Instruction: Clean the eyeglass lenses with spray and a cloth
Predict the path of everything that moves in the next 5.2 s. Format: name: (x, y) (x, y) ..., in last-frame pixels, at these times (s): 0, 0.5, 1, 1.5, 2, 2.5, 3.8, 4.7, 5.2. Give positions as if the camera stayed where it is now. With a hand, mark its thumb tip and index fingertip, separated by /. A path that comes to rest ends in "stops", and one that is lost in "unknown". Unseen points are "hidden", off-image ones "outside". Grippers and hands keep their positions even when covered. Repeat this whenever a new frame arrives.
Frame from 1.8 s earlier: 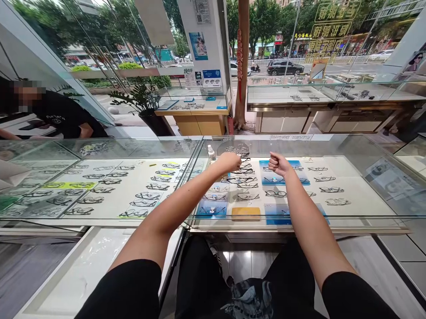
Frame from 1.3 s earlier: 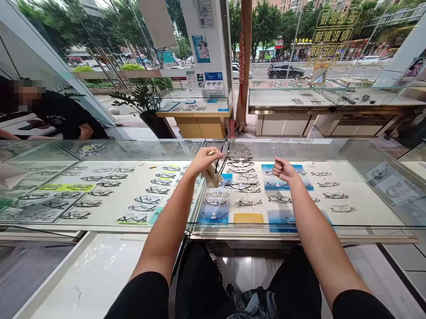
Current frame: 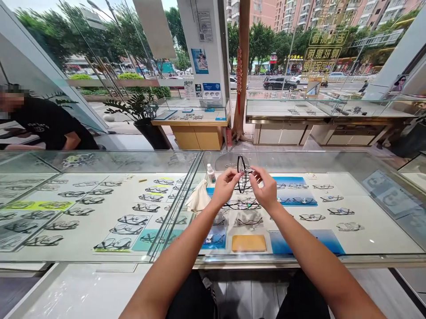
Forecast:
left hand: (241, 172)/(237, 177) (243, 174)/(240, 180) (244, 174)/(240, 180) (243, 173)/(240, 178) (245, 174)/(242, 178) (245, 174)/(242, 178) (242, 174)/(238, 178) (249, 181)/(242, 182) (248, 179)/(242, 182)
right hand: (251, 175)/(248, 170) (248, 178)/(244, 170) (245, 181)/(241, 171) (248, 175)/(247, 176) (246, 175)/(248, 178) (248, 175)/(251, 177) (266, 165)/(268, 168) (252, 175)/(255, 162) (254, 176)/(255, 162)

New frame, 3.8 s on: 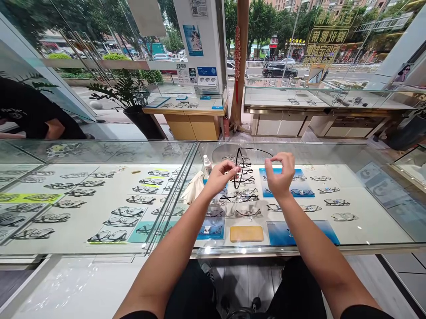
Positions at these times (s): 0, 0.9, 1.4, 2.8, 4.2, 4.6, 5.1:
black-framed eyeglasses: (240, 167) (244, 171) (244, 171) (239, 165) (257, 161) (257, 161) (248, 167)
small white spray bottle: (207, 165) (207, 165) (207, 165) (207, 165) (209, 165) (210, 159) (220, 168)
left hand: (241, 168)/(235, 172) (247, 175)/(240, 176) (246, 173)/(240, 176) (239, 167)/(236, 170) (217, 169)/(210, 163) (218, 160)/(214, 159) (212, 153)/(226, 172)
right hand: (267, 159)/(268, 162) (250, 169)/(254, 155) (252, 169)/(254, 155) (238, 178)/(238, 166) (254, 163)/(249, 166) (254, 163)/(249, 168) (244, 173)/(242, 180)

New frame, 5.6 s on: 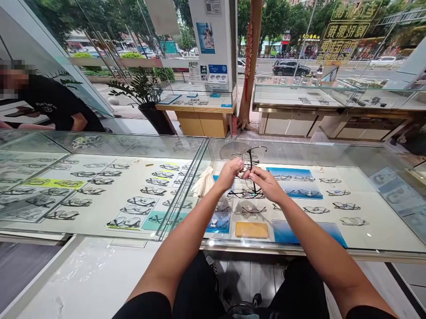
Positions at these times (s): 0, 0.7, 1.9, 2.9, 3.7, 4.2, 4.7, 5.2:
black-framed eyeglasses: (252, 168) (262, 162) (262, 161) (264, 161) (263, 161) (262, 162) stops
small white spray bottle: (238, 165) (244, 172) (204, 148) (195, 152) (199, 154) (200, 155) stops
beige cleaning cloth: (203, 183) (203, 183) (203, 183) (203, 183) (203, 183) (220, 167) (240, 181) (243, 180)
left hand: (243, 159)/(240, 172) (254, 170)/(252, 176) (211, 152)/(209, 150) (202, 150)/(196, 145) (211, 164)/(210, 164) (214, 151)/(214, 148) (243, 160)/(238, 158) (247, 162)/(243, 162)
right hand: (250, 173)/(244, 180) (258, 164)/(253, 170) (260, 162)/(255, 168) (261, 161)/(257, 168) (261, 161)/(255, 167) (259, 163)/(254, 169) (259, 166)/(254, 172) (258, 168)/(252, 172)

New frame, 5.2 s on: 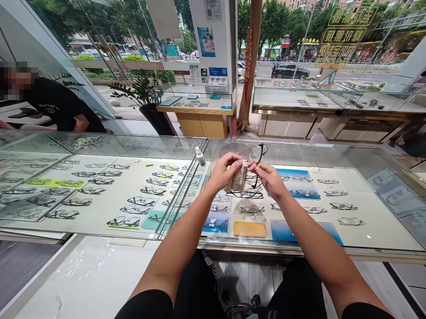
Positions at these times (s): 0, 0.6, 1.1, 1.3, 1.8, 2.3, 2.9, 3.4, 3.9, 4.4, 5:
beige cleaning cloth: (238, 176) (235, 173) (237, 179) (237, 180) (233, 174) (238, 174) (231, 184) (229, 171) (234, 170) (239, 173) (247, 176)
left hand: (244, 162)/(241, 162) (237, 156)/(231, 160) (239, 161)/(233, 164) (239, 162)/(234, 165) (235, 155)/(228, 158) (238, 158)/(237, 158) (245, 171)/(239, 176) (230, 153)/(227, 160) (232, 151)/(227, 160) (246, 159)/(240, 166) (254, 167)/(248, 171)
right hand: (255, 168)/(250, 172) (257, 165)/(251, 169) (257, 167)/(251, 173) (256, 169)/(251, 175) (257, 168)/(253, 173) (256, 168)/(249, 172) (252, 170)/(247, 174) (262, 162)/(256, 166) (263, 162)/(257, 165) stops

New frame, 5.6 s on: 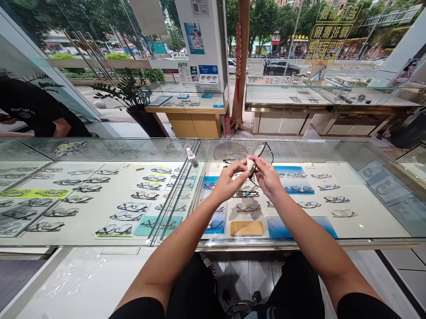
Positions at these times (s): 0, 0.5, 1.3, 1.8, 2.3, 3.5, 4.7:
beige cleaning cloth: (244, 173) (243, 177) (241, 179) (247, 174) (248, 178) (247, 181) (246, 181)
left hand: (251, 172)/(246, 175) (250, 170)/(243, 166) (252, 172)/(247, 172) (251, 174)/(255, 165) (255, 183)/(257, 169) (251, 173)/(246, 169) (255, 171)/(251, 177)

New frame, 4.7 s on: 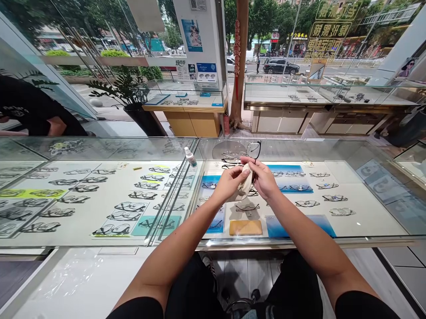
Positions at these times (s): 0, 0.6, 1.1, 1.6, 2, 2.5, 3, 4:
beige cleaning cloth: (244, 181) (237, 182) (242, 182) (242, 180) (242, 180) (241, 180) (241, 181) (237, 186)
left hand: (253, 170)/(249, 177) (248, 169)/(240, 166) (253, 176)/(247, 171) (250, 177)/(248, 169) (253, 175)/(251, 166) (252, 176)/(251, 168) (255, 178)/(250, 167) (246, 166)/(245, 173)

